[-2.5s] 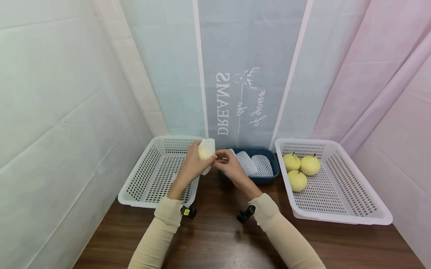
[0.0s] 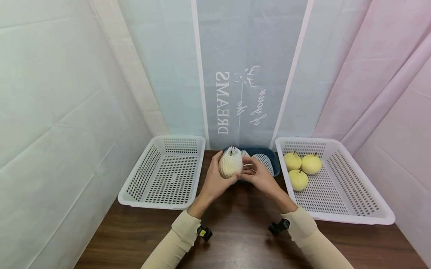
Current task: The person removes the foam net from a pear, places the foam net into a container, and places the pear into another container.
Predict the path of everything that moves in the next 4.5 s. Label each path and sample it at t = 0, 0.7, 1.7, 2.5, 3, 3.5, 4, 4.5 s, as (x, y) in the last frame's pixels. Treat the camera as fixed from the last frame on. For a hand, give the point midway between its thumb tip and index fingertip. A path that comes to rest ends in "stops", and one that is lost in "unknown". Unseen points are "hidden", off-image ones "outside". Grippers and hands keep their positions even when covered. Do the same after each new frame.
yellow pear: (230, 166) (232, 171) (236, 183) (237, 193) stops
white foam net: (231, 164) (232, 171) (236, 183) (238, 192) (238, 193) (238, 194) stops
left hand: (234, 163) (237, 170) (239, 183) (241, 194) stops
right hand: (243, 167) (245, 173) (248, 184) (249, 193) (248, 189) (243, 177) (236, 182) (239, 187)

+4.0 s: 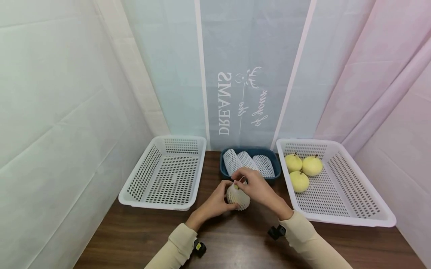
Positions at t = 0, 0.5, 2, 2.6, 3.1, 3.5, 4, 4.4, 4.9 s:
yellow pear: (238, 196) (238, 196) (238, 195) (238, 194) (238, 193) (239, 191) (239, 190) (239, 188) (240, 186)
right hand: (237, 183) (240, 188) (242, 195) (241, 195) (241, 194) (242, 192) (242, 190) (242, 189) (243, 186)

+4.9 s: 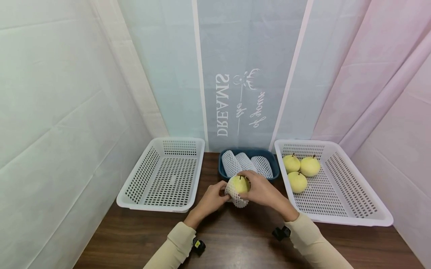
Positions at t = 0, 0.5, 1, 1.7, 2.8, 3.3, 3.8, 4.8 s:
yellow pear: (238, 187) (240, 184) (241, 181) (244, 177) (250, 169) (253, 165) (257, 162) (271, 159)
white foam net: (237, 197) (237, 195) (237, 193) (238, 190) (240, 187) (241, 186) (240, 183) (237, 179)
left hand: (235, 193) (235, 194) (237, 192) (238, 192) (239, 190) (238, 190) (237, 188) (236, 185)
right hand: (242, 187) (243, 184) (244, 181) (246, 177) (251, 168) (255, 164) (260, 161) (273, 158)

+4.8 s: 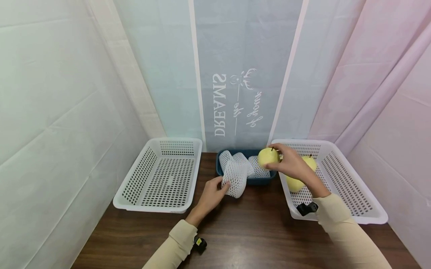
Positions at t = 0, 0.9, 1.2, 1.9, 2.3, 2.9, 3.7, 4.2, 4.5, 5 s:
yellow pear: (269, 158) (280, 157) (284, 157) (291, 157) (295, 157) (300, 160) (305, 163) (307, 165) (309, 166) (310, 171)
white foam net: (235, 179) (237, 173) (237, 170) (242, 167) (244, 166) (248, 160) (249, 157) (249, 156) (249, 156) (250, 159)
left hand: (233, 185) (235, 181) (236, 178) (239, 176) (242, 174) (247, 167) (248, 163) stops
right hand: (271, 157) (283, 155) (287, 155) (295, 155) (299, 155) (304, 157) (310, 160) (313, 162) (314, 164) (315, 169)

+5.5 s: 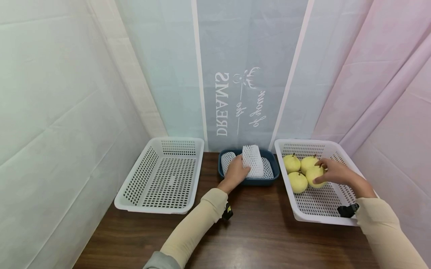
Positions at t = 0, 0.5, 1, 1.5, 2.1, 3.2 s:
left hand: (250, 162) (250, 160) (257, 169) (262, 172) (262, 172) (257, 166)

